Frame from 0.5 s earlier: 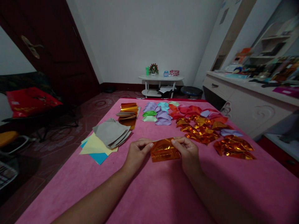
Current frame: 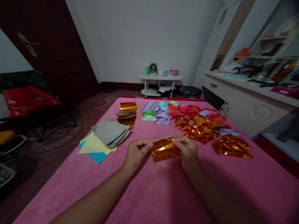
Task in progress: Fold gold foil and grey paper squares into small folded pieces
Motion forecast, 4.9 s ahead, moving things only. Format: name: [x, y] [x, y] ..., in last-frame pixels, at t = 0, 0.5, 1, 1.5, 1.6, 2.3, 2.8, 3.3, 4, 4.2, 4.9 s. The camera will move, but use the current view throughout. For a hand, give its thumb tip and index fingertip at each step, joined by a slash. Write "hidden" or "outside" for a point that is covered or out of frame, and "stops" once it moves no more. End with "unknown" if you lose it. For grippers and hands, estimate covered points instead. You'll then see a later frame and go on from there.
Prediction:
gold foil paper square with grey back: [165, 149] [166, 150] [165, 150] [165, 149] [164, 149] [160, 148] [162, 148] [165, 146] [160, 146] [159, 145] [159, 142]
left hand: [153, 145]/[154, 147] [154, 147]/[152, 147] [154, 146]/[152, 146] [153, 143]/[151, 142] [151, 143]/[153, 142] [153, 150]/[158, 150] [163, 150]/[163, 142] [159, 152]/[160, 143] [157, 153]/[157, 154] [159, 155]/[157, 155] [146, 150]/[148, 155]
right hand: [173, 140]/[176, 143] [173, 139]/[177, 143] [174, 139]/[178, 143] [172, 136]/[175, 140] [168, 136]/[173, 140] [164, 138]/[165, 139] [165, 138]/[165, 139] [138, 161]/[148, 135] [160, 157]/[156, 149] [158, 154]/[155, 154] [170, 144]/[169, 146]

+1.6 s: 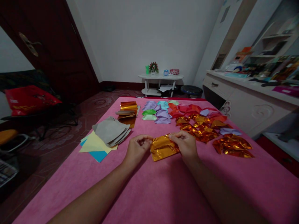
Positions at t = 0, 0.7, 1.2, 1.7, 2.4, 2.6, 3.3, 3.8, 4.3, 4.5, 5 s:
gold foil paper square with grey back: [164, 148] [160, 147] [163, 147] [165, 145] [161, 145] [159, 144] [159, 141] [159, 140] [154, 145] stops
left hand: [152, 142]/[153, 141] [153, 148]/[158, 149] [163, 149]/[164, 142] [159, 151]/[161, 142] [157, 152]/[157, 153] [160, 153]/[158, 154] [146, 149]/[148, 154] [155, 146]/[156, 138] [147, 139]/[149, 136] [148, 145]/[155, 141] [154, 153]/[158, 151]
right hand: [169, 135]/[173, 139] [164, 138]/[165, 138] [166, 137]/[166, 138] [139, 160]/[149, 134] [161, 156]/[156, 148] [159, 153]/[155, 153] [170, 143]/[169, 145] [167, 150]/[162, 150] [164, 152]/[159, 155] [166, 148]/[161, 151] [162, 152]/[159, 152]

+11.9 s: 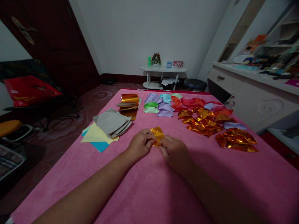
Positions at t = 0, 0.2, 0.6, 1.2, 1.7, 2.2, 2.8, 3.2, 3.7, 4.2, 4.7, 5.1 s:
gold foil paper square with grey back: [157, 136] [158, 136] [157, 136] [157, 136] [157, 136] [156, 136] [155, 134] [156, 135] [156, 134] [163, 138] [162, 143] [161, 146]
left hand: [153, 141]/[157, 143] [153, 141]/[157, 143] [153, 141]/[157, 143] [152, 141]/[157, 143] [152, 141]/[155, 142] [151, 145]/[158, 135] [157, 145]/[158, 146] [145, 141]/[153, 137] [149, 141]/[153, 138] [154, 148]/[159, 145] [157, 150]/[160, 150] [157, 155]/[162, 156]
right hand: [162, 146]/[161, 148] [162, 147]/[161, 147] [163, 146]/[161, 147] [163, 146]/[161, 147] [163, 145]/[162, 148] [161, 148]/[161, 147] [161, 145]/[159, 145] [161, 143]/[160, 145] [162, 144]/[160, 145] [175, 141]/[174, 145] [175, 147]/[170, 149] [172, 150]/[166, 151]

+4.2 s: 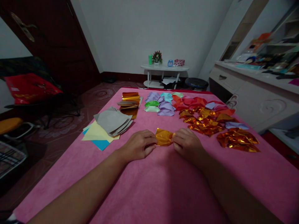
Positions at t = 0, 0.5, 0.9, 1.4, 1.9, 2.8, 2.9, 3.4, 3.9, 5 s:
gold foil paper square with grey back: [164, 138] [163, 142] [162, 145] stops
left hand: [155, 147]/[160, 144] [158, 149]/[161, 149] [158, 154]/[162, 155] [155, 154]/[158, 153] [156, 152]/[157, 153] [156, 156]/[159, 153] [157, 156]/[160, 152] [157, 149]/[157, 151] [158, 150]/[155, 151] [155, 149]/[161, 149]
right hand: [176, 141]/[175, 144] [176, 147]/[171, 148] [173, 149]/[167, 150] [166, 152]/[165, 152] [167, 153]/[164, 153] [166, 152]/[161, 143] [166, 151]/[161, 143] [165, 151]/[161, 143] [165, 151]/[161, 143] [166, 154]/[161, 149]

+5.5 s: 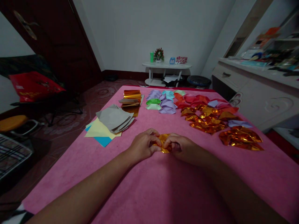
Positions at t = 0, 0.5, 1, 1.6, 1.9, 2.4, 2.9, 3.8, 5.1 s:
gold foil paper square with grey back: [164, 143] [164, 141] [161, 140] [162, 139] [162, 139] [167, 149] [164, 157] [164, 158] [162, 159]
left hand: [162, 149]/[163, 146] [160, 146]/[162, 146] [159, 145]/[150, 145] [157, 141]/[153, 142] [159, 142]/[158, 141] [162, 147]/[161, 140] [162, 145]/[164, 146] [162, 153]/[164, 148] [155, 176]/[162, 159]
right hand: [176, 151]/[167, 149] [174, 146]/[168, 146] [173, 145]/[168, 146] [171, 146]/[167, 148] [163, 150]/[159, 149] [168, 135]/[167, 129] [177, 148]/[175, 151] [172, 147]/[164, 147] [185, 167]/[168, 162]

